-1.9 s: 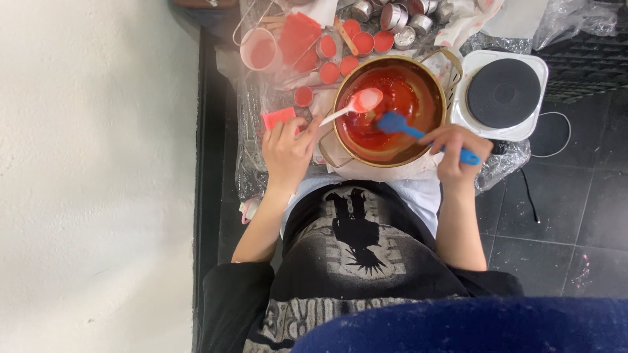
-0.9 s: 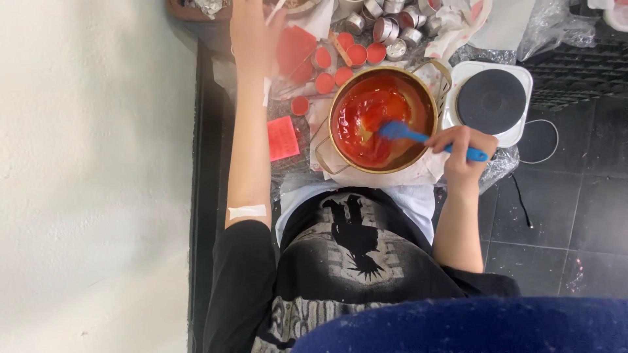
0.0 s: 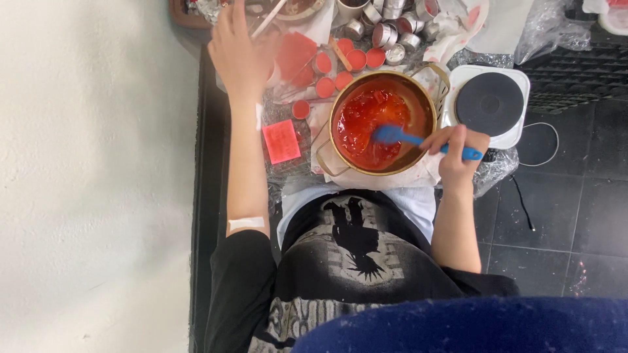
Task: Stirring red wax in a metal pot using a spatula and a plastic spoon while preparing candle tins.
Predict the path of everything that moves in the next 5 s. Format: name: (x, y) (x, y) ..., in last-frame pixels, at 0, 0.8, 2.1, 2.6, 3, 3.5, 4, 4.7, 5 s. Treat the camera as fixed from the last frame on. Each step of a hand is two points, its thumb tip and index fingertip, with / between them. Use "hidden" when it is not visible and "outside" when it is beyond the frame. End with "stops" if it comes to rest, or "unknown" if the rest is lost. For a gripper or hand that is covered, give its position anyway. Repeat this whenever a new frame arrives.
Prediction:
blue silicone spatula: (424, 143) (416, 129) (407, 119) (414, 132) (406, 122) (426, 147) (438, 140) (416, 127) (422, 123)
left hand: (280, 33)/outside (327, 141)/(315, 121) stops
right hand: (461, 125)/(434, 151) (447, 121)/(424, 137) (428, 108)/(412, 128) (451, 112)/(427, 138) (422, 113)/(413, 134) (464, 130)/(440, 156) (485, 133)/(449, 150) (435, 122)/(427, 141) (448, 118)/(432, 141)

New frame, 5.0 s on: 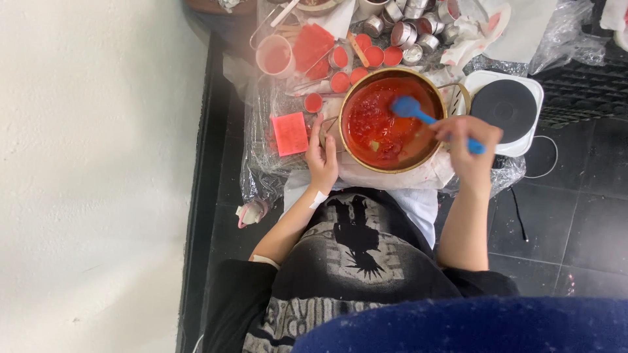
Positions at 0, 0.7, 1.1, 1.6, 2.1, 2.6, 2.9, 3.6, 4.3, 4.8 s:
blue silicone spatula: (434, 123) (464, 127) (452, 91) (407, 76) (382, 121) (429, 81) (404, 83) (412, 96) (399, 119) (395, 119)
right hand: (460, 119)/(441, 141) (466, 122)/(487, 112) (453, 86)/(466, 81) (409, 77)/(413, 71) (390, 128)/(386, 124) (439, 72)/(437, 70) (411, 75)/(410, 74) (421, 91)/(416, 89) (410, 114)/(405, 117) (402, 111)/(399, 118)

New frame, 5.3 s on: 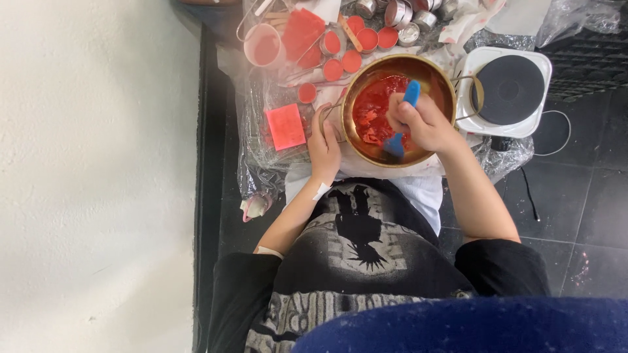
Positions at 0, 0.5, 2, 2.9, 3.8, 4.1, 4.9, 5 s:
blue silicone spatula: (403, 120) (443, 95) (463, 106) (444, 87) (423, 67) (405, 74) (381, 88) (379, 93)
gold metal pot with two handles: (398, 110) (394, 109) (399, 117) (388, 117) stops
left hand: (326, 122)/(325, 103) (328, 129)/(318, 111) (372, 53)/(389, 36) (332, 78)/(339, 58) (325, 84)/(331, 63) (326, 86)/(333, 63) (332, 75)/(328, 78) (332, 74)/(328, 78)
right hand: (400, 104)/(405, 122) (447, 83)/(445, 88) (458, 104)/(476, 95) (440, 82)/(459, 74) (422, 65)/(434, 51) (404, 73)/(412, 61) (380, 90)/(385, 82) (379, 96)/(382, 89)

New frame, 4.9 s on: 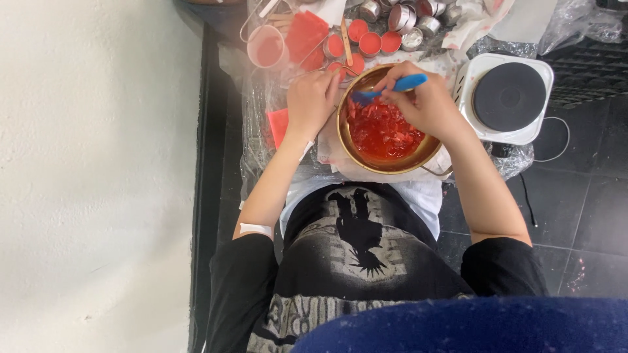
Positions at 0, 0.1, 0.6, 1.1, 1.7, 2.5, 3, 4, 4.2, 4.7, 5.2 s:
blue silicone spatula: (387, 90) (385, 95) (407, 113) (381, 97) (424, 114) (423, 118) (423, 152) (433, 143) (407, 132) (399, 115) (413, 108)
gold metal pot with two handles: (391, 119) (390, 120) (385, 119) (386, 119) (386, 121) (379, 123) (380, 121) stops
left hand: (338, 76)/(333, 79) (337, 75)/(333, 79) (329, 80)/(322, 80) (326, 86)/(322, 92) (323, 95)/(317, 94) (324, 144)/(317, 123) (335, 164)/(318, 146) (331, 163)/(320, 139) stops
right hand: (386, 92)/(391, 84) (385, 98)/(388, 91) (410, 115)/(408, 109) (383, 97)/(379, 93) (429, 113)/(421, 116) (431, 117)/(423, 123) (443, 139)/(431, 157) (454, 124)/(439, 149) (413, 123)/(405, 133) (407, 108)/(401, 120) (424, 103)/(413, 112)

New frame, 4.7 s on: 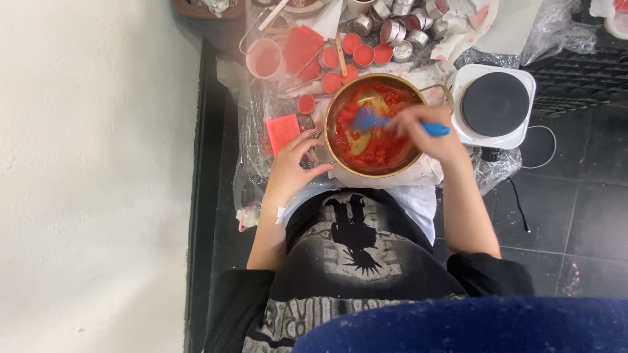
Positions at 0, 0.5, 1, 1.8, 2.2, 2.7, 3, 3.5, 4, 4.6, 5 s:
blue silicone spatula: (396, 124) (410, 116) (443, 147) (398, 139) (381, 144) (418, 125) (415, 125) (425, 124) (400, 127) (384, 129) (399, 116)
right hand: (404, 116)/(398, 129) (420, 112)/(409, 120) (449, 122)/(438, 148) (387, 147)/(388, 147) (384, 140)/(382, 146) (443, 110)/(422, 131) (437, 114)/(422, 132) (446, 102)/(425, 127) (401, 120)/(393, 125) (392, 118)/(385, 131) (407, 92)/(397, 118)

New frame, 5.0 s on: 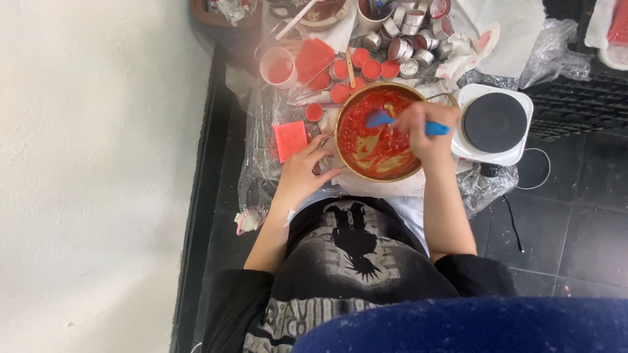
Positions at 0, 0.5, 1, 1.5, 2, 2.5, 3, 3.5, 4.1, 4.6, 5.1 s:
blue silicone spatula: (404, 124) (424, 124) (426, 136) (410, 144) (451, 143) (444, 110) (390, 85) (368, 131) (413, 90) (421, 107) (412, 91)
left hand: (339, 173)/(329, 158) (336, 171)/(325, 153) (337, 173)/(328, 160) (334, 171)/(323, 165) (336, 161)/(308, 129) (332, 160)/(326, 146) (329, 154)/(321, 143) (324, 142)/(319, 126) stops
right hand: (413, 102)/(403, 126) (419, 106)/(412, 131) (427, 117)/(420, 144) (408, 125)/(406, 149) (451, 137)/(454, 140) (443, 105)/(450, 102) (390, 86)/(393, 79) (368, 138)/(362, 133) (408, 85)/(416, 82) (413, 102)/(423, 97) (406, 77)/(406, 82)

